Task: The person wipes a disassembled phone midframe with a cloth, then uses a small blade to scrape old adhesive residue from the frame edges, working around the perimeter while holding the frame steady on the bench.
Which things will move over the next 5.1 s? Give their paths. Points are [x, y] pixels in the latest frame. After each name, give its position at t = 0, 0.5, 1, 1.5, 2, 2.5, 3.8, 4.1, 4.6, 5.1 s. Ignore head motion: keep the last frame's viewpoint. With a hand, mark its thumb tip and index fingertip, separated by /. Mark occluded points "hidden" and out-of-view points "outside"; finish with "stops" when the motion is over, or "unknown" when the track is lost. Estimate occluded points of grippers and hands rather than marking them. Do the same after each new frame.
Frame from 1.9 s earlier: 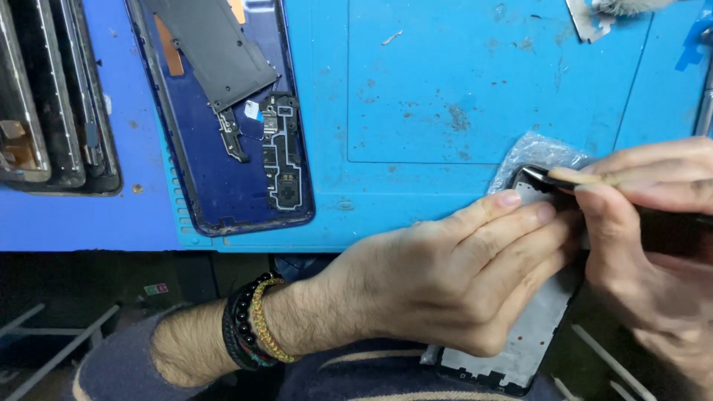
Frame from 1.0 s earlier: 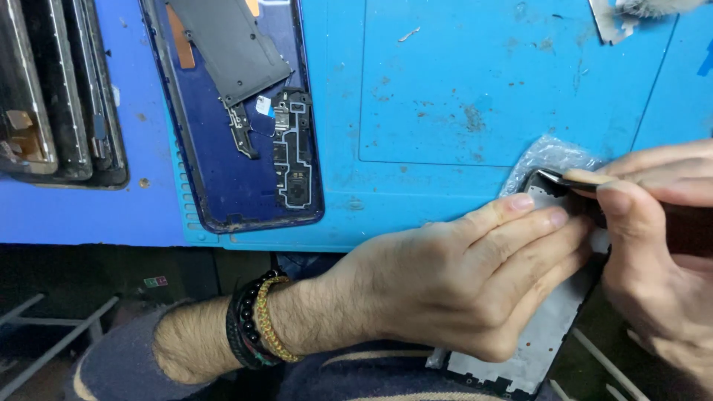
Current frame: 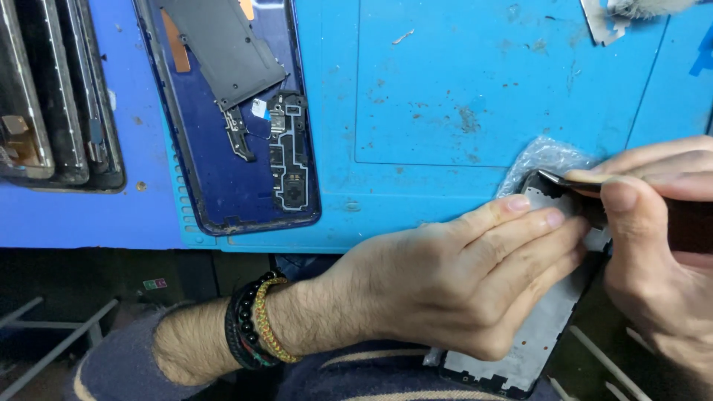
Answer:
black phone midframe with gray metal plate: [533, 284] [531, 285] [529, 283] [530, 283] [526, 282] [528, 285] [539, 290] [551, 293] [554, 300] [630, 344]
black tweezers with silver tips: [646, 198] [645, 191] [636, 192] [643, 191] [633, 191] [637, 192] [702, 196] [711, 238] outside outside
clear bubble wrap sleeve: [530, 268] [530, 268] [530, 268] [530, 268] [530, 268] [530, 268] [530, 268] [530, 268] [536, 276] [574, 295]
left hand: [541, 291]/[564, 237] [537, 284]/[568, 235] [537, 287]/[563, 234] [537, 287]/[564, 235] [537, 283]/[562, 234] [539, 283]/[567, 233] [544, 278]/[575, 243] [543, 277]/[588, 243] [547, 281]/[599, 251] [547, 396]/[625, 392]
right hand: [619, 182]/[631, 201] [614, 175]/[629, 188] [611, 174]/[613, 197] [625, 170]/[618, 197] [601, 173]/[606, 203] [604, 171]/[602, 197] [650, 179]/[692, 179] [626, 194]/[687, 181] outside outside

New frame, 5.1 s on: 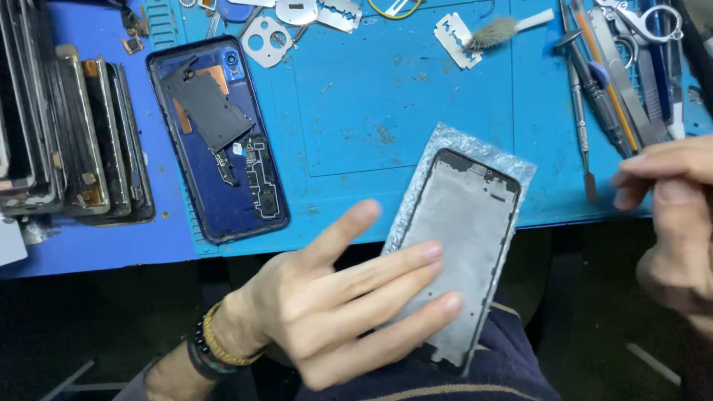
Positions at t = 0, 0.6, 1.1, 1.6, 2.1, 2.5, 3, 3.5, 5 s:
black phone midframe with gray metal plate: [457, 260] [434, 211] [462, 182] [445, 174] [444, 163] [422, 168] [420, 172] [423, 172] [426, 174]
black tweezers with silver tips: [673, 187] [689, 214] [682, 173] [663, 159] [645, 149] [605, 141] [604, 137] [594, 136] [609, 146]
clear bubble wrap sleeve: [456, 246] [440, 201] [464, 183] [453, 174] [450, 161] [432, 164] stops
left hand: [413, 306]/[453, 289] [415, 282]/[456, 251] [370, 260]/[431, 199] [491, 238]/[495, 118] [524, 204]/[478, 106] [498, 208]/[462, 113] [491, 213]/[457, 115] [489, 212]/[457, 117] [477, 203]/[482, 162]
right hand: [658, 182]/[638, 172] [705, 184]/[689, 161] outside/[703, 143] [620, 164]/[652, 159] [593, 141]/[615, 136] [565, 132]/[581, 128] [570, 135]/[592, 128] [560, 134]/[581, 134] [596, 142]/[607, 143]

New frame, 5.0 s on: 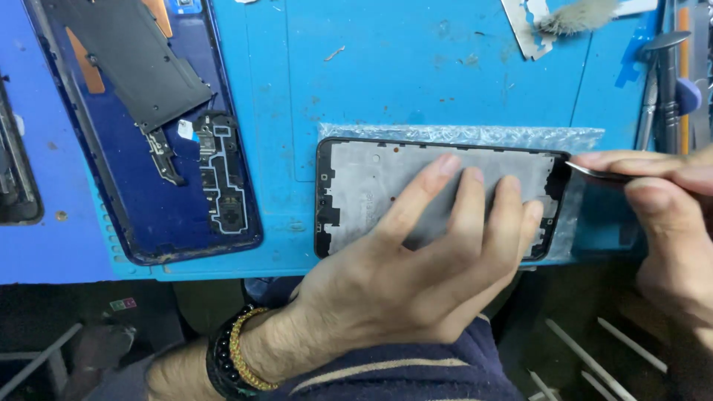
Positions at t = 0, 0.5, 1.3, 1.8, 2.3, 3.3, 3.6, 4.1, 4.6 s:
black tweezers with silver tips: [662, 189] [661, 203] [670, 199] [662, 202] [649, 193] [655, 188] [643, 193] stops
left hand: [503, 252]/[525, 201] [513, 234]/[520, 191] [502, 234]/[518, 199] [504, 231]/[514, 196] [500, 232]/[511, 198] [499, 233]/[508, 197] [498, 235]/[512, 198] [500, 234]/[504, 201] [490, 236]/[500, 202]
right hand: [646, 181]/[660, 185] [617, 185]/[630, 195] [608, 169]/[604, 165] [620, 182]/[643, 187] [608, 174]/[615, 176] [629, 179]/[652, 176] [610, 178]/[642, 176] [611, 178]/[634, 180] [612, 180]/[646, 174]

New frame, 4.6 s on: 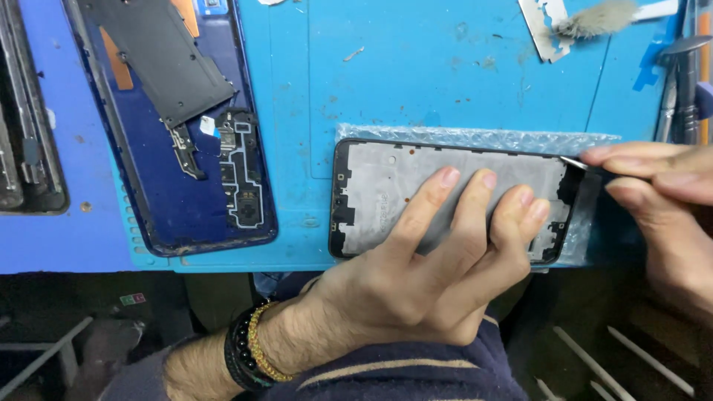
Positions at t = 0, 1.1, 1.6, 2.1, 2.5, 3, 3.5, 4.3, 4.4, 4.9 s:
right hand: [623, 181]/[658, 176] [620, 179]/[652, 176] [621, 175]/[632, 162] [618, 173]/[631, 172] [634, 176]/[659, 179] [651, 175]/[669, 170] [657, 175]/[662, 168] [627, 176]/[647, 177] [641, 178]/[654, 186] [612, 173]/[648, 172]

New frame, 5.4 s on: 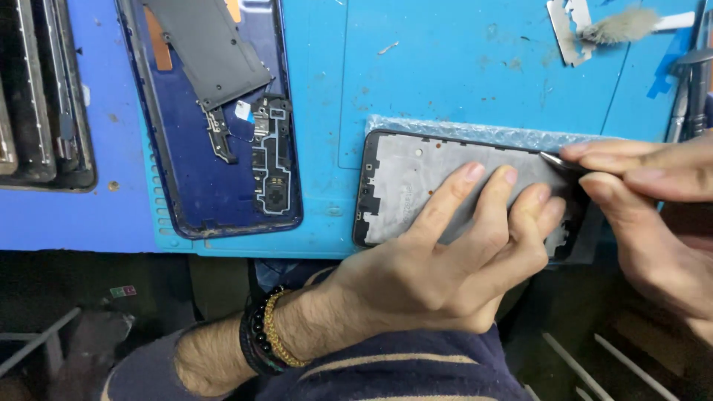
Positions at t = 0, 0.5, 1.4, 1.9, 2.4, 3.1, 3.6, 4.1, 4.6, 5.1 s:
black tweezers with silver tips: [646, 193] [632, 193] [621, 195] [606, 189] [637, 189] [621, 182] [593, 184] [578, 176] [557, 170] [541, 166]
left hand: [522, 238]/[535, 197] [515, 243]/[529, 197] [506, 241]/[500, 198] [496, 241]/[506, 192] [503, 243]/[514, 190] [502, 242]/[505, 189] [494, 248]/[497, 188] [494, 255]/[494, 194] [487, 259]/[478, 201] [482, 258]/[484, 197]
right hand: [606, 177]/[634, 182] [585, 173]/[593, 168] [580, 172]/[600, 165] [553, 170]/[583, 160] [590, 172]/[597, 177] [554, 163]/[589, 154] [519, 154]/[559, 148] [509, 156]/[515, 144] [495, 135]/[503, 137] [484, 138]/[493, 132]

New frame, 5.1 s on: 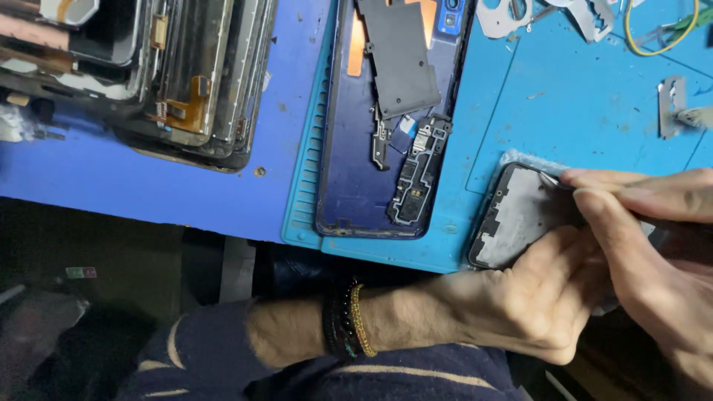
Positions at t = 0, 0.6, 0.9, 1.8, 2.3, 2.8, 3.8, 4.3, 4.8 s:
black tweezers with silver tips: [647, 218] [625, 217] [627, 214] [629, 208] [626, 209] [625, 205] [624, 207] stops
left hand: [569, 289]/[588, 236] [554, 303]/[559, 258] [568, 300]/[571, 249] [563, 299]/[576, 238] [555, 301]/[561, 250] [565, 297]/[580, 237] [562, 301]/[575, 245] [562, 299]/[571, 246] [570, 301]/[570, 250]
right hand: [592, 186]/[601, 183] [567, 186]/[592, 193] [569, 184]/[595, 194] [569, 176]/[588, 180] [560, 183]/[565, 185] [567, 176]/[589, 178] [571, 183]/[582, 191] [573, 185]/[591, 186] [569, 190]/[593, 189]

